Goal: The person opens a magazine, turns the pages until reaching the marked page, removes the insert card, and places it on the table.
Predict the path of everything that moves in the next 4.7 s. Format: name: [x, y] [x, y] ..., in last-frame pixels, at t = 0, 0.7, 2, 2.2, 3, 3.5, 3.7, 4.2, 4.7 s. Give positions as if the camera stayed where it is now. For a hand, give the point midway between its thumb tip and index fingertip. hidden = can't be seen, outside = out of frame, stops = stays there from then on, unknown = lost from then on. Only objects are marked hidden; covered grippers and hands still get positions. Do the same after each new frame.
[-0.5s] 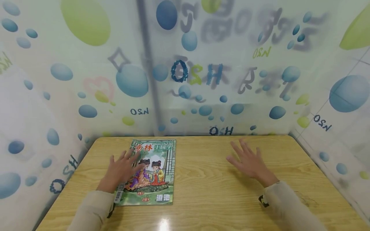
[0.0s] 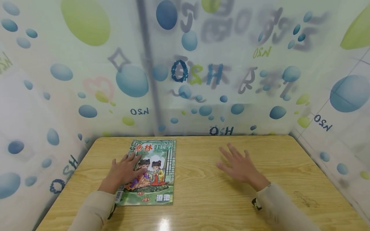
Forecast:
illustrated magazine with green cover: [148, 171] hidden [173, 171] [174, 171] [181, 171] [185, 171] [187, 171] [190, 171] [191, 170]
right hand: [216, 156] [204, 163] [189, 182] [190, 185] [197, 185] [202, 184] [204, 183] [207, 185] [208, 187]

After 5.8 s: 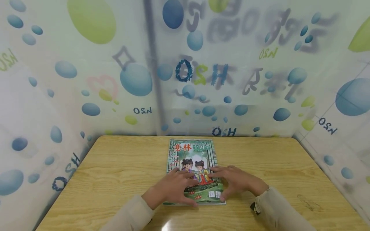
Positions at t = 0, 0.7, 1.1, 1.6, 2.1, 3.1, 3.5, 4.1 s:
illustrated magazine with green cover: [194, 171] [194, 171] [194, 171] [194, 171] [193, 170] [188, 169] [182, 168] [177, 169]
left hand: [196, 193] [196, 192] [196, 185] [197, 183] [188, 179] [176, 174] [172, 176] [168, 177]
right hand: [210, 187] [210, 185] [216, 167] [214, 171] [208, 187] [209, 187] unknown

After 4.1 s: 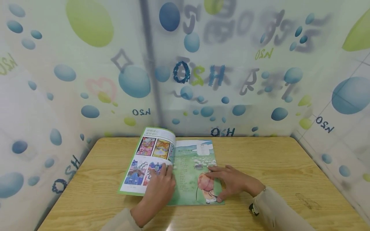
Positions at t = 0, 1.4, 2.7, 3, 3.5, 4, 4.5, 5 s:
left hand: [167, 177] [169, 178] [175, 186] [175, 185] [175, 183] [178, 173] [178, 171] [180, 179]

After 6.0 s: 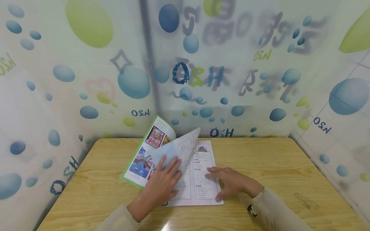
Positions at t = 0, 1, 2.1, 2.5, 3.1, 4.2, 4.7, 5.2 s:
left hand: [175, 183] [169, 182] [168, 180] [169, 180] [177, 187] [175, 185] [179, 178] [181, 178]
right hand: [207, 188] [207, 188] [208, 189] [207, 188] [205, 186] [206, 176] [211, 166] [212, 167]

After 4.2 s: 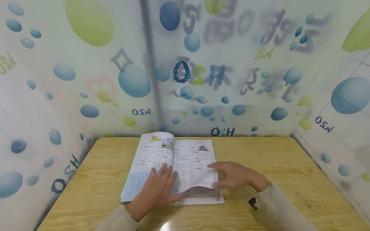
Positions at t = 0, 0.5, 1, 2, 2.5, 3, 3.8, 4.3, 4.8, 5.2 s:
left hand: [176, 184] [179, 177] [182, 178] [179, 181] [175, 178] [171, 180] [170, 181] stops
right hand: [207, 176] [212, 165] [213, 166] unknown

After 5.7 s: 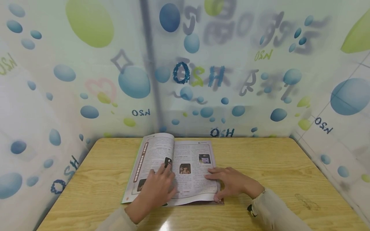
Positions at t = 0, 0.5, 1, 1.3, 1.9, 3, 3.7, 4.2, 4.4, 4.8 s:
left hand: [171, 181] [180, 189] [179, 191] [177, 187] [185, 180] [178, 180] [172, 181] stops
right hand: [206, 188] [205, 185] [204, 182] [205, 177] [213, 162] [206, 187] stops

